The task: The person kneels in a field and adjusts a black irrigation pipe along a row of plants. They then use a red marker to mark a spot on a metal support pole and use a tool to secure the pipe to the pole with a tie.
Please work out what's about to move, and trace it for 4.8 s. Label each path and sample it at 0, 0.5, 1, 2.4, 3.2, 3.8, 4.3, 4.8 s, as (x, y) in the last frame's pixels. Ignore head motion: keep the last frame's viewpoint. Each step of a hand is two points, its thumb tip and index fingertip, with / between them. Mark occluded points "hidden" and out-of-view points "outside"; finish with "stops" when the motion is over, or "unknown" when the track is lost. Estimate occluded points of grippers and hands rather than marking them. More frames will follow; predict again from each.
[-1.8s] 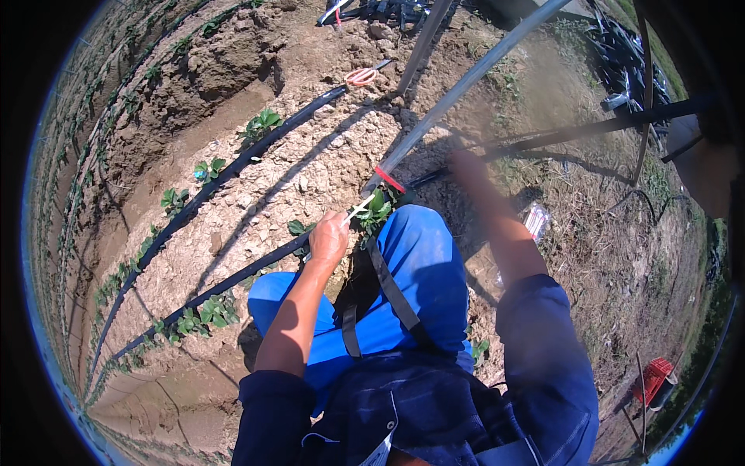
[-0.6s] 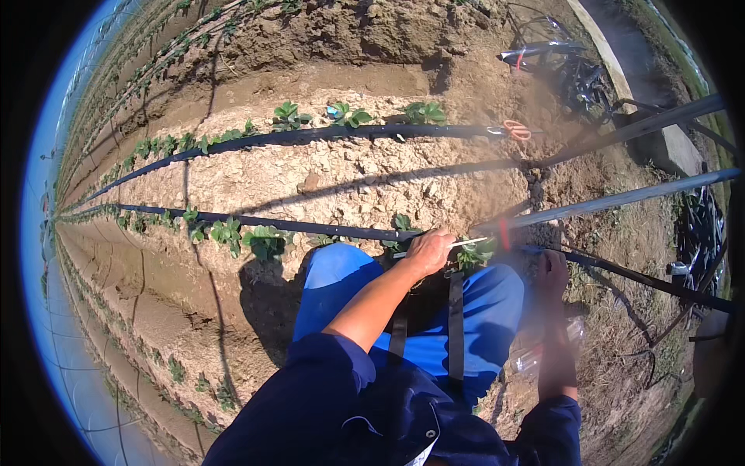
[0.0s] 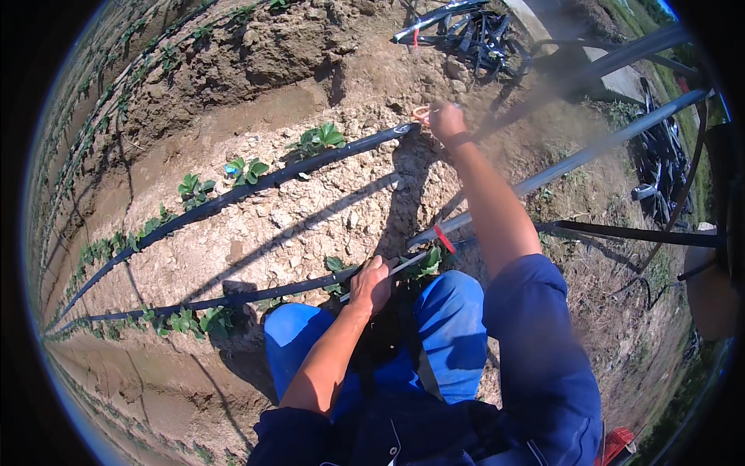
orange-handled scissors: (426, 115) (425, 123) (425, 133) (454, 266) (477, 252) (466, 268) stops
pair of wooden chopsticks: (390, 274) (394, 278) (390, 267) (377, 255) (377, 257) (468, 237) (464, 233) (466, 227)
long black drip tape: (274, 292) (253, 303) (258, 300) (265, 300) (273, 298) (308, 296) (313, 292) (316, 291)
left hand: (382, 274)/(386, 267) (390, 291)/(390, 267) (379, 273)/(379, 266) (373, 265)/(372, 260) (373, 267)/(371, 263) (469, 244)/(461, 244) (471, 241)/(463, 237) (471, 235)/(462, 239)
right hand: (421, 111)/(426, 113) (411, 120)/(423, 117) (430, 146)/(426, 142) (460, 265)/(453, 271) (482, 252)/(476, 253) (471, 273)/(471, 263) (477, 271)/(469, 262) (472, 265)/(463, 258)

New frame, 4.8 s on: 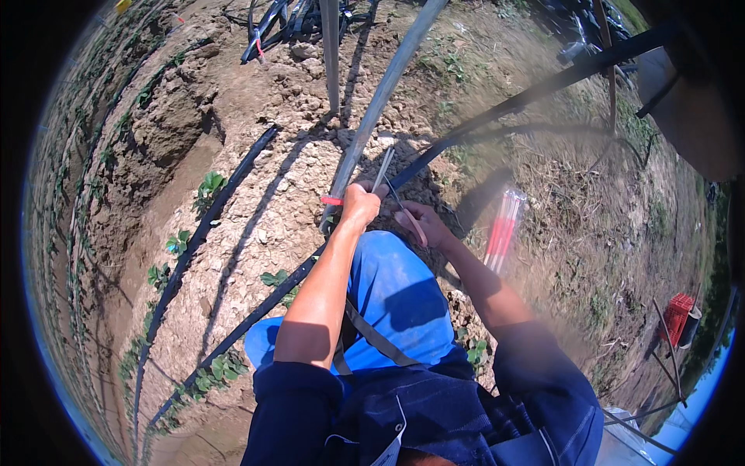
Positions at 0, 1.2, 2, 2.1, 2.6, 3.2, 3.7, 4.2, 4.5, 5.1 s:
orange-handled scissors: (409, 216) (407, 212) (426, 223) (443, 225) (440, 179) (439, 196) (436, 250) (423, 236) (426, 236) (440, 225)
pair of wooden chopsticks: (378, 182) (378, 183) (375, 185) (378, 183) (384, 181) (391, 196) (385, 199) (384, 208) (390, 212) (397, 223)
long black drip tape: (268, 304) (267, 300) (267, 299) (269, 297) (266, 300) (262, 305) (263, 309) (258, 314) (259, 315) (246, 334)
black drip tape supply strip: (536, 92) (540, 101) (549, 105) (549, 105) (547, 98) (546, 95) (559, 108) (569, 121) (573, 126) (537, 101)
left hand: (386, 187)/(382, 195) (387, 192)/(382, 188) (379, 197)/(379, 187) (378, 197)/(381, 187) (378, 195)/(382, 189) (404, 203)/(398, 208) (400, 197)/(401, 201) (403, 208)/(403, 213) (407, 212)/(407, 215) (409, 232)/(409, 236)
right hand: (395, 217)/(389, 213) (395, 209)/(400, 222) (414, 223)/(420, 217) (432, 220)/(439, 212) (432, 178)/(444, 168) (430, 184)/(442, 175) (422, 251)/(423, 242) (413, 238)/(410, 236) (416, 234)/(413, 233) (430, 236)/(437, 228)

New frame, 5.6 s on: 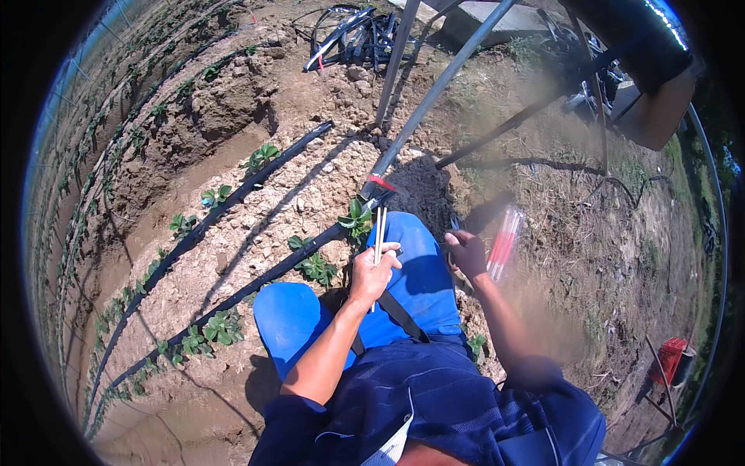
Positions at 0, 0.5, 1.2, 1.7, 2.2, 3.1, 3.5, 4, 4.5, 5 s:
pair of wooden chopsticks: (378, 250) (366, 260) (375, 258) (418, 249) (458, 225) (396, 192) (396, 192) (385, 198) (389, 194) (402, 186)
short black tape sleeve: (428, 242) (408, 249) hidden hidden hidden hidden hidden hidden hidden hidden
left hand: (392, 252)/(397, 246) (379, 265)/(376, 253) (374, 269)/(378, 276) (408, 268)/(404, 269) (402, 248)/(401, 247) (363, 220)/(359, 211) (371, 228)/(368, 213) (371, 229)/(369, 219) (375, 219)/(375, 207) (386, 206)/(381, 202)
right hand: (445, 237)/(445, 236) (417, 243)/(416, 240) (477, 241)/(480, 237) (417, 228)/(396, 245) (459, 189)/(443, 204) (391, 204)/(389, 185) (392, 209)/(392, 197) (389, 210)/(381, 194) (385, 204)/(378, 195) (396, 194)/(394, 193)

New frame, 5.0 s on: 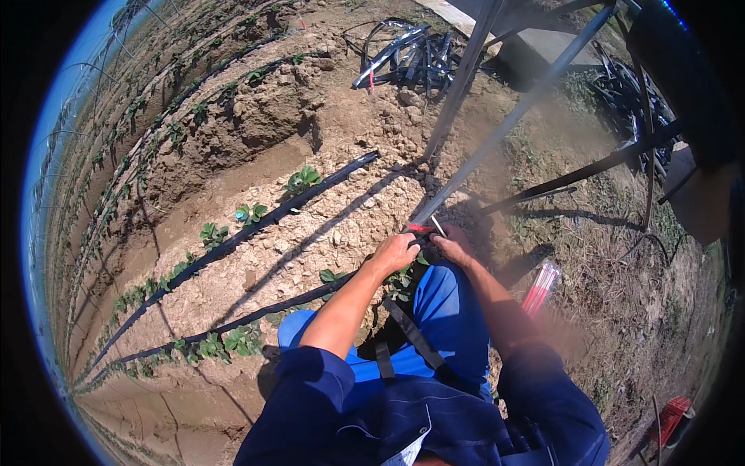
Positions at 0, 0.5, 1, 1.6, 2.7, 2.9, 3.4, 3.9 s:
pair of wooden chopsticks: (440, 228) (452, 226) (445, 237) (443, 241) stops
long black drip tape: (297, 301) (312, 292) (317, 291) (311, 297) stops
left hand: (421, 248)/(416, 242) (430, 238)/(425, 235) (435, 232)/(432, 233) (431, 237)/(434, 238) (435, 233)/(430, 237) (437, 233)/(429, 241) (431, 235)/(427, 240) (431, 240)/(431, 240)
right hand: (433, 236)/(431, 234) (441, 231)/(446, 232) (444, 239)/(441, 231) (443, 246)/(440, 238) stops

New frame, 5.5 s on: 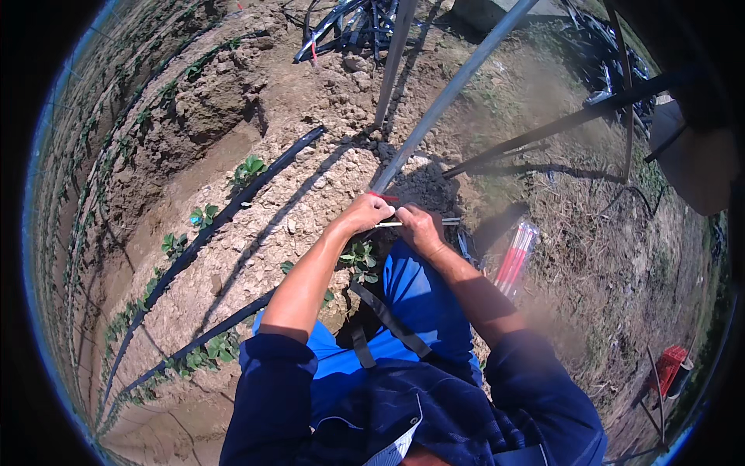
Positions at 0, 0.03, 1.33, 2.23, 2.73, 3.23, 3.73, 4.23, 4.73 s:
pair of wooden chopsticks: (416, 223) (415, 222) (400, 210) (405, 206) (408, 206) (403, 202) (402, 205) (408, 205) (497, 267)
long black drip tape: (262, 302) (261, 302) (273, 292) (273, 291) (268, 294) (283, 284) stops
left hand: (392, 209)/(387, 218) (391, 211)/(385, 220) (385, 213)/(383, 218) (388, 219)/(388, 221) (386, 221)/(388, 222) (380, 223)/(381, 223) (380, 225)/(392, 210) (392, 215)/(397, 209) (398, 214)/(398, 209)
right hand: (399, 224)/(400, 219) (399, 224)/(399, 219) (392, 219)/(392, 222) (395, 211)/(395, 220) (398, 211)/(395, 219) (396, 209)/(396, 216) (394, 210)/(396, 217) (402, 211)/(403, 218) (485, 269)/(473, 260)

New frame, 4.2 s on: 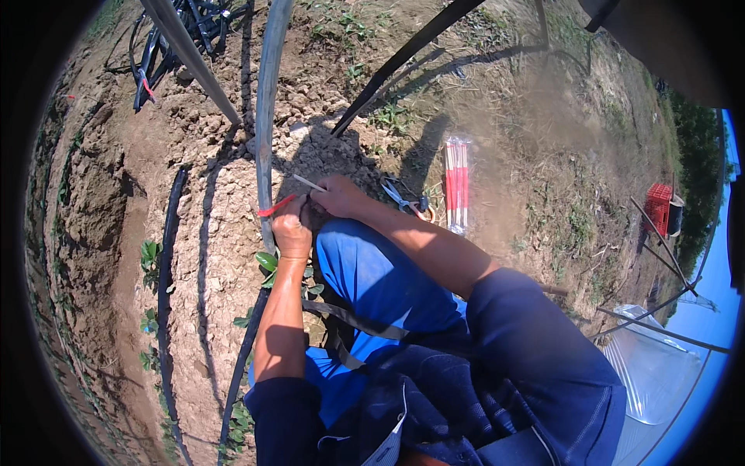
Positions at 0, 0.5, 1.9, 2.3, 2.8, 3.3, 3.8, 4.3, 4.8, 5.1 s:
pair of wooden chopsticks: (313, 185) (443, 195) (350, 172) (334, 185) (333, 183) (335, 187) (339, 199) (341, 203) (337, 203) (340, 177)
long black drip tape: (249, 336) (248, 336) (244, 350) (246, 351) (247, 346) (247, 349) (245, 350) stops
short black tape sleeve: hidden hidden (340, 179) (328, 192) (326, 191) hidden hidden hidden hidden hidden
left hand: (303, 206)/(305, 197) (308, 201)/(306, 195) (316, 203)/(314, 195) (316, 204)/(312, 198) (319, 201)/(312, 199) (318, 200)/(315, 197) stops
right hand: (310, 196)/(317, 200) (431, 203)/(413, 199) (349, 187)/(342, 175) (339, 191)/(329, 183) (336, 192)/(326, 184) (338, 191)/(324, 183) (337, 188)/(322, 183) (339, 187)/(321, 184) (335, 188)/(318, 186) (339, 192)/(326, 178)

